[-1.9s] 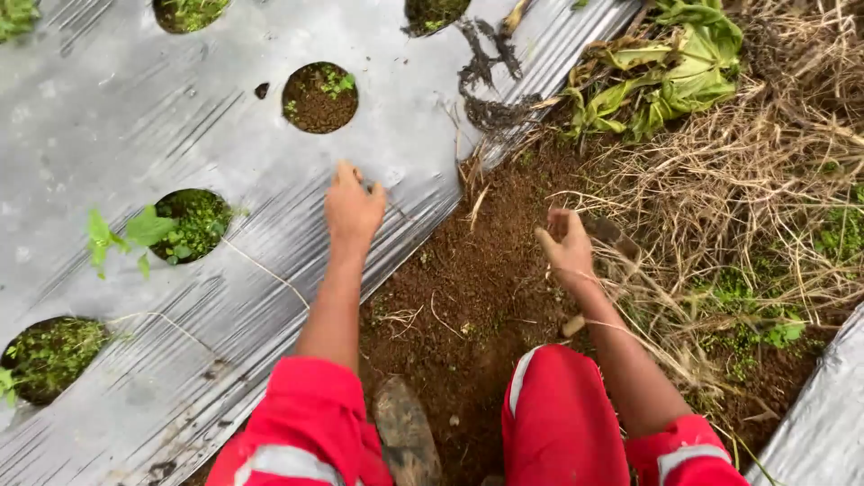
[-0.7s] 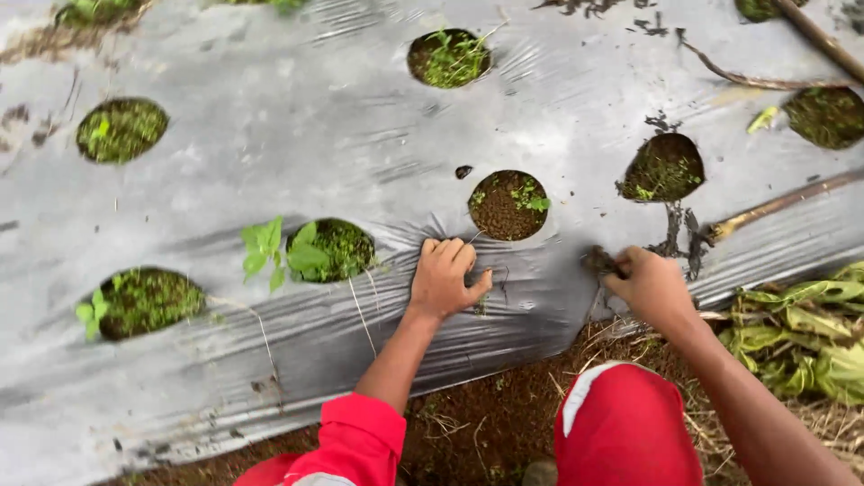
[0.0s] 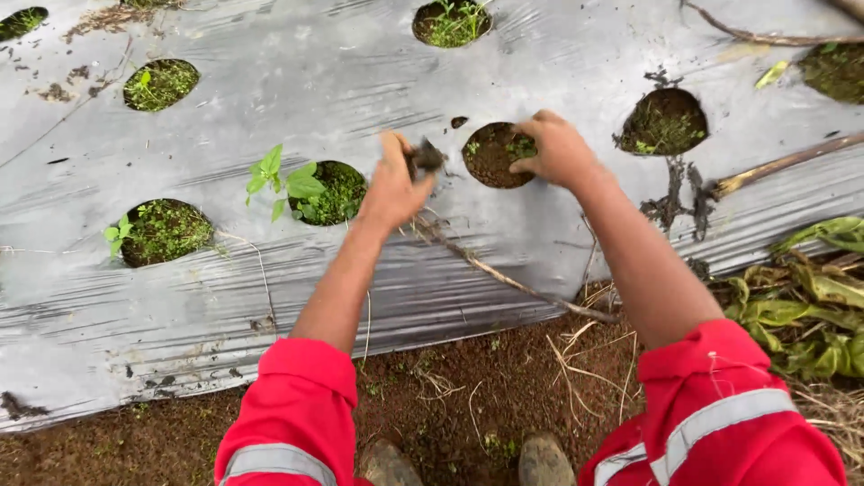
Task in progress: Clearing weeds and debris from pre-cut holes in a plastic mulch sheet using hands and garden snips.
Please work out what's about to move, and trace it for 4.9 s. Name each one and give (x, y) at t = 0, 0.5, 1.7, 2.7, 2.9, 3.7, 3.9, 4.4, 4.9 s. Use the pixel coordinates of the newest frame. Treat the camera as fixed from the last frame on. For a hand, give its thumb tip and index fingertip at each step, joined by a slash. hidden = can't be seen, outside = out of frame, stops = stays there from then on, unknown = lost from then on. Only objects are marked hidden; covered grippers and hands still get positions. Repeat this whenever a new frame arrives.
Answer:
dry brown stick: (497, 274) (534, 290) (461, 119) (494, 126) (513, 213) (531, 200) (476, 194) (461, 172) (405, 138)
left hand: (438, 179)/(413, 156) (471, 267)/(482, 252) (427, 173)/(427, 197) (376, 114)/(412, 112) (441, 98)/(433, 115) (478, 164)/(462, 171) (480, 196)/(451, 208) (470, 185)/(465, 197) (437, 159)/(425, 173)
right hand: (514, 172)/(516, 135) (490, 164)/(488, 157) (473, 152)/(473, 146) (483, 124)/(474, 113) (451, 153)/(450, 146) (456, 197)/(470, 196) (487, 200)/(493, 192) (486, 147)/(482, 141) (480, 144)/(483, 129)

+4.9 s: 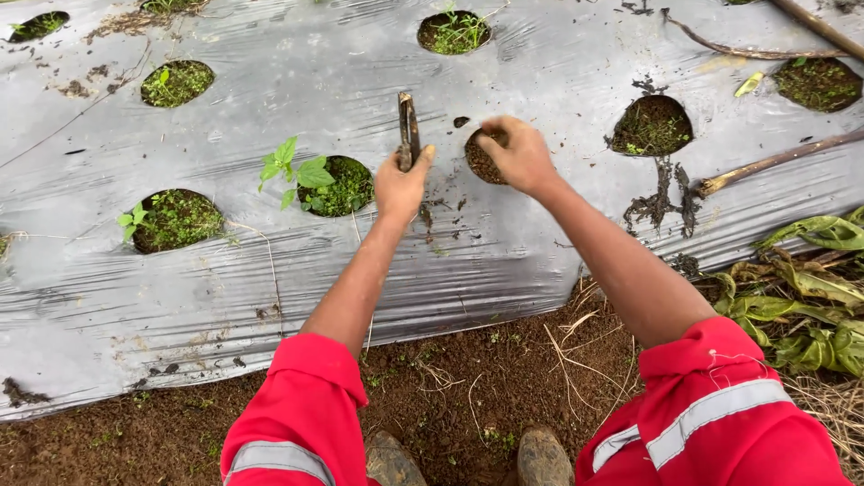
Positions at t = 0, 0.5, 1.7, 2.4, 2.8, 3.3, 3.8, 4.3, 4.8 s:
dry brown stick: (408, 131) (391, 149) (242, 68) (217, 186) (372, 237) (373, 226) stops
left hand: (438, 151)/(425, 167) (411, 167)/(398, 170) (270, 68)/(272, 64) (246, 192)/(232, 202) (370, 251)/(358, 234) (369, 243)/(356, 236) (371, 241)/(356, 234) (372, 241)/(359, 231) (374, 240)/(360, 226)
right hand: (478, 139)/(480, 126) (426, 234)/(416, 202) (391, 188)/(379, 170) (352, 199)/(349, 189) (356, 200)/(352, 192) (348, 153)/(347, 150) (358, 156)/(358, 156) (361, 209)/(360, 185) (343, 153)/(353, 152)

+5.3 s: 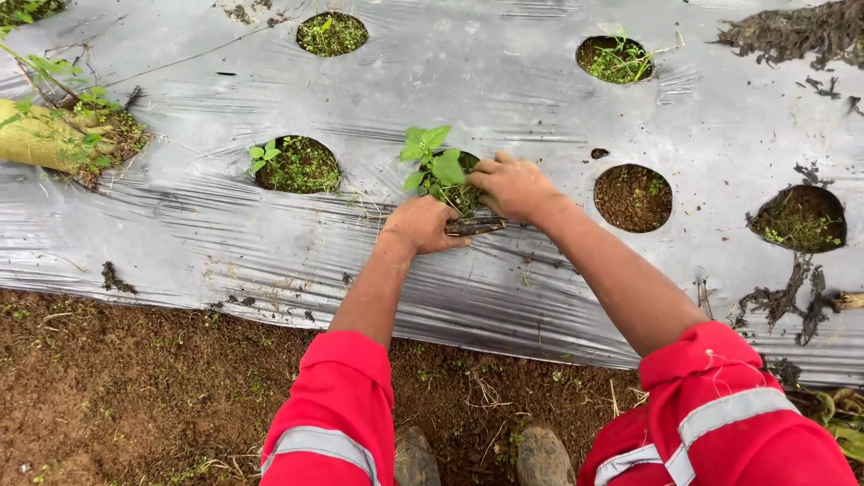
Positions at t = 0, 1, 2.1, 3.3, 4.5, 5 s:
right hand: (481, 199)/(471, 182) (471, 193)/(459, 165) (468, 189)/(471, 184) (454, 193)/(436, 173) (469, 202)/(445, 192) (468, 180)/(470, 176)

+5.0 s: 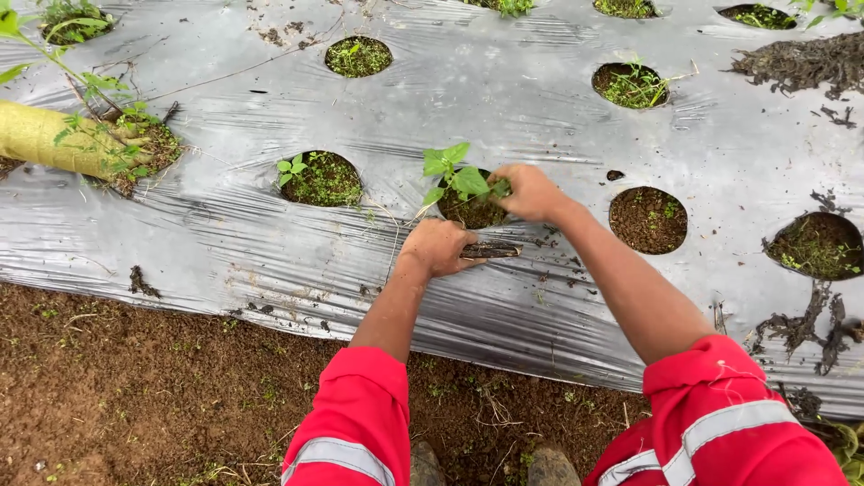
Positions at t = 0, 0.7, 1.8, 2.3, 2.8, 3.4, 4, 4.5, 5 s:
broad-leaved green weed: (454, 173) (454, 173) (454, 173) (454, 173) (454, 173) (438, 164) (460, 153) (441, 152) (425, 132)
left hand: (480, 261)/(468, 250) (481, 261)/(469, 247) (482, 263)/(468, 246) (482, 259)/(470, 244) (481, 260)/(466, 247) (481, 259)/(469, 245) (483, 265)/(470, 246) (471, 264)/(453, 247) (468, 262)/(450, 244)
right hand: (482, 198)/(484, 194) (503, 189)/(496, 183) (495, 184)/(485, 188) (487, 187)/(472, 176) (485, 161)/(481, 147) (460, 203)/(459, 199) (484, 187)/(487, 176) (463, 189)/(470, 185) (446, 181)/(449, 172)

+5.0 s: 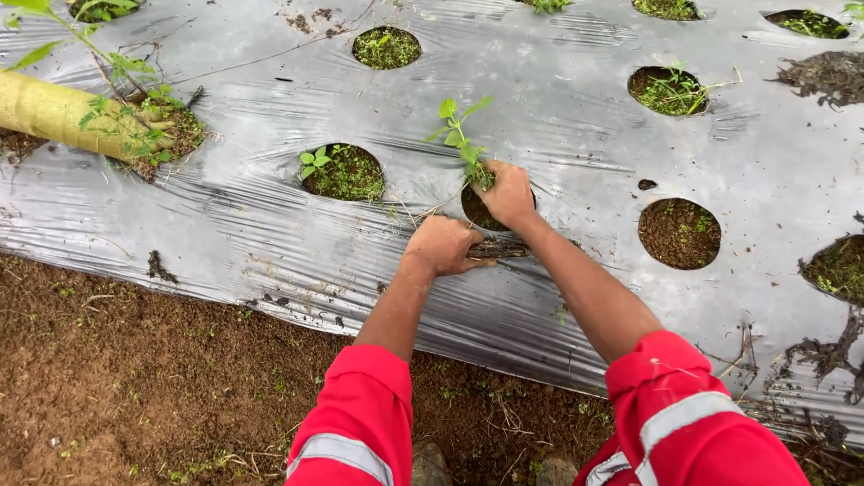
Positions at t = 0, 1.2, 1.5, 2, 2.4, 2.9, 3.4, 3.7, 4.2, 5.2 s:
dry brown stick: (498, 248) (500, 248) (501, 247) (503, 247) (502, 245) (503, 243) (472, 147) (439, 154) (439, 166) (424, 161)
broad-leaved green weed: (462, 135) (453, 168) (470, 126) (457, 148) (441, 156) (449, 195) (454, 101) (426, 107) (482, 127) (437, 131)
left hand: (490, 267)/(472, 247) (494, 265)/(475, 247) (494, 265)/(474, 248) (496, 265)/(477, 246) (494, 266)/(477, 247) (497, 261)/(480, 247) (505, 160)/(471, 153) (485, 168)/(470, 168) (439, 188)/(440, 166) (448, 153)/(443, 171)
right hand: (471, 183)/(475, 174) (511, 179)/(502, 181) (489, 175)/(489, 177) (482, 201)/(485, 187) (493, 188)/(483, 181) (526, 199)/(498, 196) (487, 195)/(477, 173) (481, 169)/(496, 154) (486, 181)/(485, 165) (526, 199)/(522, 201)

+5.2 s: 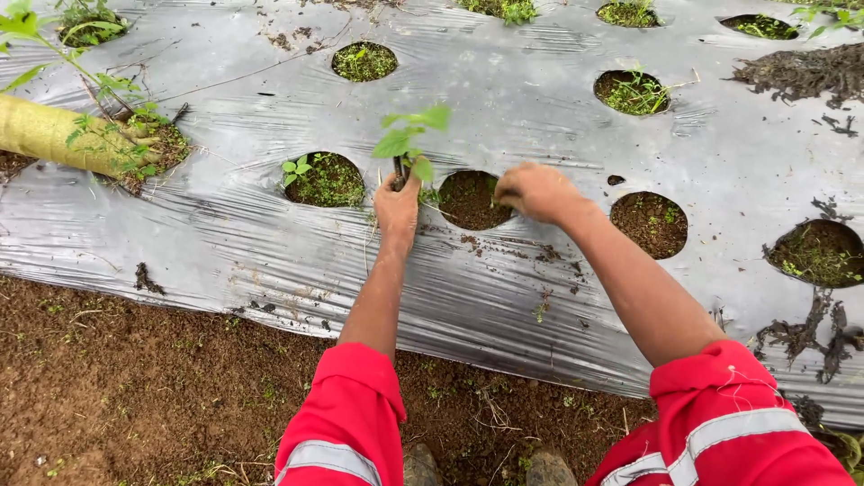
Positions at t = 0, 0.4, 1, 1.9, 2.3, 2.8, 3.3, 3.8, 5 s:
dry brown stick: (401, 167) (410, 163) (459, 178) (563, 181) (575, 198) (578, 201) (569, 186) (536, 145) (592, 129)
broad-leaved green weed: (410, 138) (423, 134) (486, 165) (566, 227) (568, 241) (568, 243) (569, 233) (562, 174) (575, 147)
left hand: (423, 159)/(420, 177) (433, 168)/(424, 185) (480, 194)/(469, 191) (574, 199)/(556, 184) (587, 216)/(562, 204) (583, 222)/(572, 211) (583, 216)/(573, 207) (582, 153)/(563, 165) (582, 141)/(570, 141)
right hand: (501, 200)/(497, 202) (509, 202)/(505, 202) (474, 165)/(479, 156) (658, 190)/(656, 180) (672, 220)/(671, 205) (652, 212)/(654, 213) (648, 190)/(646, 189) (562, 174)/(556, 162) (639, 122)/(653, 114)

